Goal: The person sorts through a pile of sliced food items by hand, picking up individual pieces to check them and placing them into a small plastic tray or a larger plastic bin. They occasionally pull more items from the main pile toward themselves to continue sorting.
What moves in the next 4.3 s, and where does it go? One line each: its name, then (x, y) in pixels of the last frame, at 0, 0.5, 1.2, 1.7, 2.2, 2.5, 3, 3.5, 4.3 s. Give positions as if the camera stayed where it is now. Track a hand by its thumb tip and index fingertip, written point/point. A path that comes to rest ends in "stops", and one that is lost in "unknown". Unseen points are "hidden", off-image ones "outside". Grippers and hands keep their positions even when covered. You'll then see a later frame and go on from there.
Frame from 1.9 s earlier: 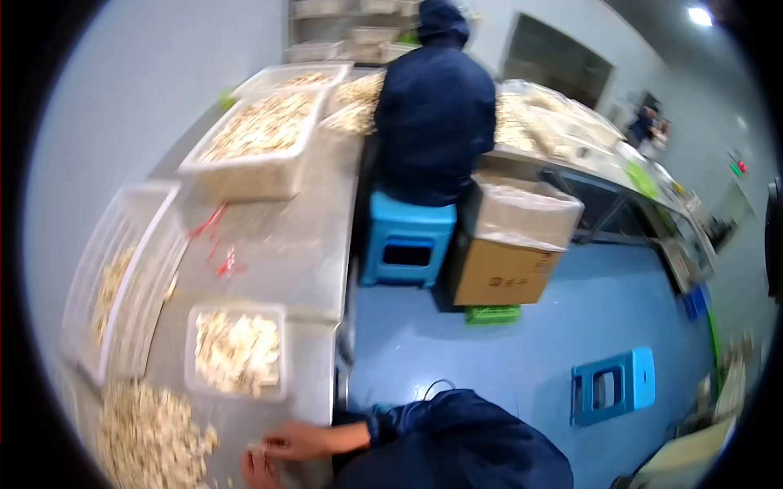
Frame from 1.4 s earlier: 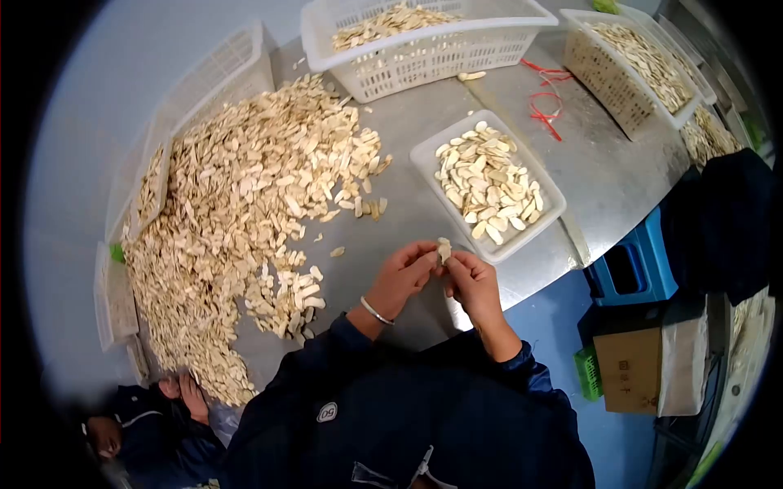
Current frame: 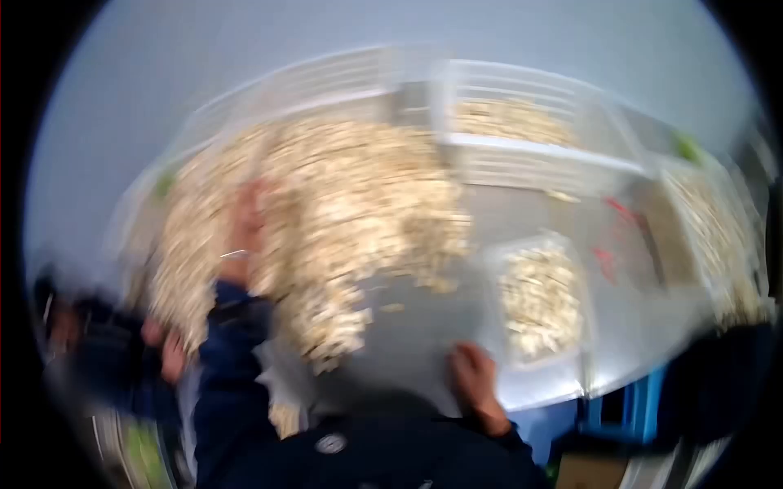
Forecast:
left hand: (274, 211)/(282, 214) (424, 298)/(435, 289) (450, 333)/(457, 328) (444, 328)/(452, 321) (459, 337)/(451, 343) (457, 338)/(448, 344) unknown
right hand: (460, 353)/(461, 344) (474, 353)/(469, 350) (477, 362)/(471, 358) stops

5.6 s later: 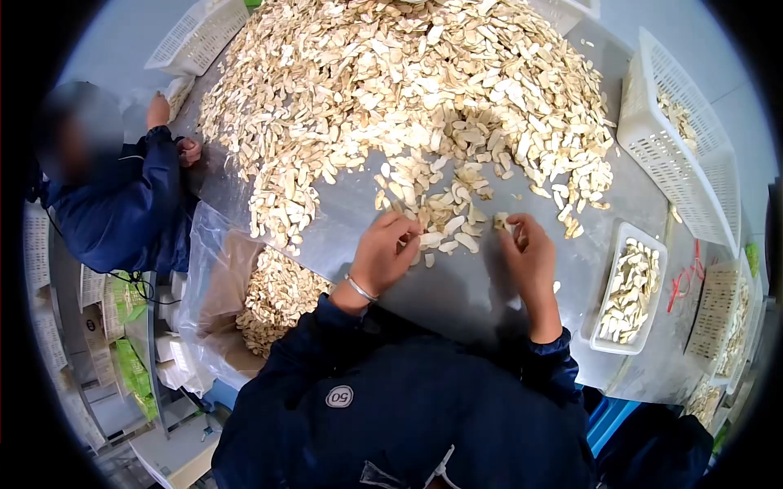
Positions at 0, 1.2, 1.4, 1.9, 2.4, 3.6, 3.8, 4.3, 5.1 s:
handful of pale dried slices: (503, 224) (462, 243) (462, 244) (470, 244) (451, 248) (486, 256) (490, 259) (481, 259) (481, 259)
left hand: (418, 241)/(417, 234) (394, 236)/(395, 230) (406, 238)/(406, 231) (389, 231)/(387, 229) (399, 253)/(395, 241) (402, 44)/(401, 48) (375, 17)/(374, 12) (394, 187)/(402, 183) (404, 206)/(410, 195)
right hand: (504, 233)/(509, 230) (444, 237)/(431, 235) (442, 240)/(433, 234) (452, 239)/(457, 225) (439, 248)/(442, 235) (486, 241)/(472, 238) (487, 239)/(475, 237) (480, 237)/(469, 242) (477, 239)/(468, 239)

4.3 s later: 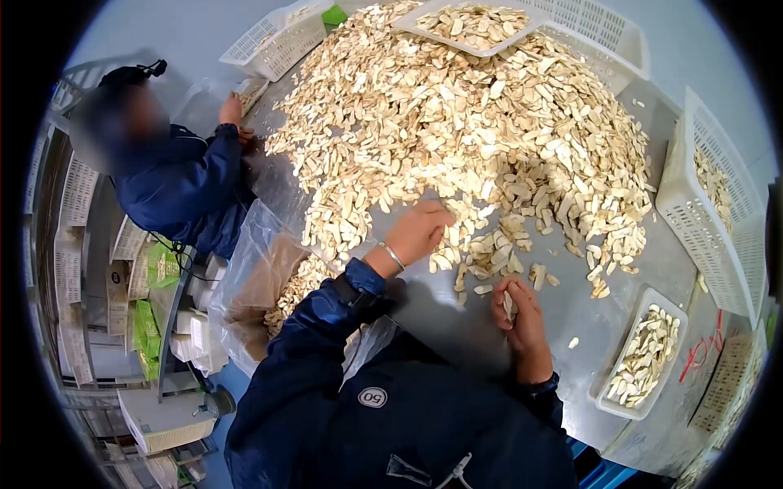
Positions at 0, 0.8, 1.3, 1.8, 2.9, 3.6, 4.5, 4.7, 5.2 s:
handful of pale dried slices: (508, 304) (508, 304) (507, 294) (504, 300) (503, 315) (497, 319) (496, 311) (497, 312) (503, 309)
pale oblong dried slice: hidden hidden (467, 263) (482, 298) hidden hidden hidden hidden hidden
left hand: (443, 226)/(451, 224) (449, 245)/(456, 236) (461, 268)/(470, 256) (479, 293)/(482, 287) (429, 222)/(432, 217) (444, 251)/(441, 249) (402, 225)/(409, 217) (415, 241)/(423, 233) (423, 253)/(426, 242)
right hand: (511, 284)/(501, 287) (508, 286)/(499, 285) (499, 289)/(490, 288) (489, 293)/(482, 296) (500, 292)/(492, 290) (490, 295)/(481, 291) (493, 293)/(482, 290) (495, 291)/(488, 293) (509, 287)/(499, 295)

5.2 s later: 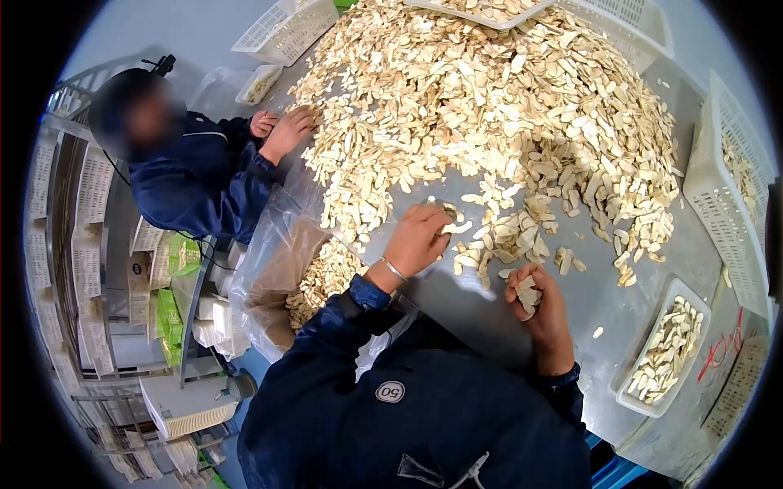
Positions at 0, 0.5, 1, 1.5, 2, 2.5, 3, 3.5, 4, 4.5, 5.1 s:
handful of pale dried slices: (527, 296) (526, 295) (526, 295) (522, 295) (527, 295) (529, 295) (533, 295) (540, 292) (553, 289) (550, 290) (538, 292)
narrow pale dried slice: hidden hidden hidden (474, 247) (453, 246) hidden hidden hidden hidden hidden hidden
long pale dried slice: hidden hidden hidden hidden hidden hidden hidden hidden (507, 237) (498, 245) (525, 261)
left hand: (445, 234)/(448, 223) (441, 239)/(441, 223) (439, 237)/(440, 218) (469, 254)/(475, 234) (451, 254)/(456, 243) (465, 245)/(469, 237) (501, 239)/(506, 230) (493, 263)/(498, 252) (500, 241)/(506, 231) (486, 239)/(495, 235) (514, 252)/(516, 247)
right hand: (534, 272)/(524, 281) (527, 273)/(521, 282) (525, 273)/(521, 279) (535, 264)/(509, 262) (529, 269)/(516, 266) (530, 270)/(519, 265) (534, 269)/(526, 264) (543, 267)/(534, 261) (559, 262)/(550, 258) (555, 263)/(547, 259) (545, 263)/(530, 261)

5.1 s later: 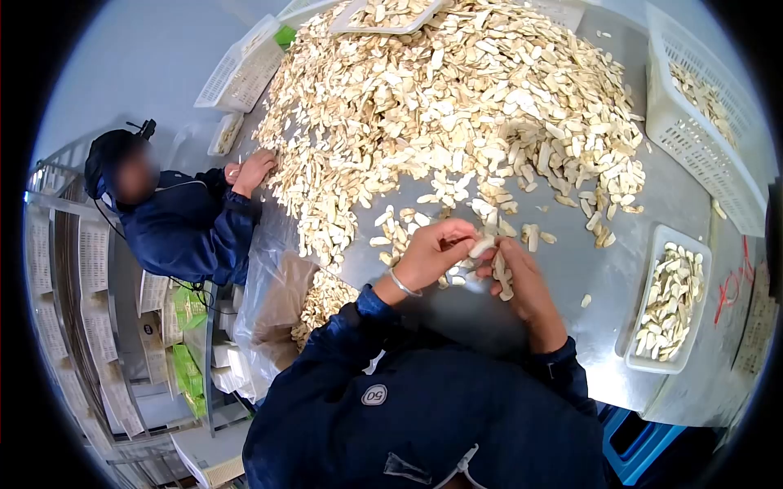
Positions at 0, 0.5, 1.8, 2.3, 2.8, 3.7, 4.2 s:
handful of pale dried slices: (502, 273) (520, 263) (515, 233) (531, 236) (546, 239) (529, 243) (547, 240)
left hand: (469, 240)/(470, 234) (485, 227)/(483, 220) (509, 235)/(503, 212) unknown
right hand: (501, 243)/(487, 244) (525, 235)/(512, 234) (506, 234)/(504, 226) unknown

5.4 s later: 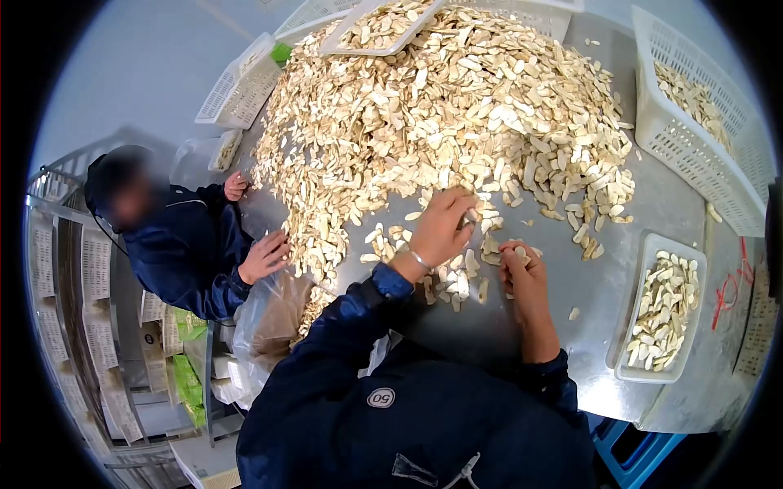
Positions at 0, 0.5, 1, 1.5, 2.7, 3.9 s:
left hand: (473, 222)/(478, 210) (419, 223)/(427, 215) (424, 205)/(429, 198) (434, 209)/(429, 207) (412, 226)/(410, 218) (407, 235)/(401, 227)

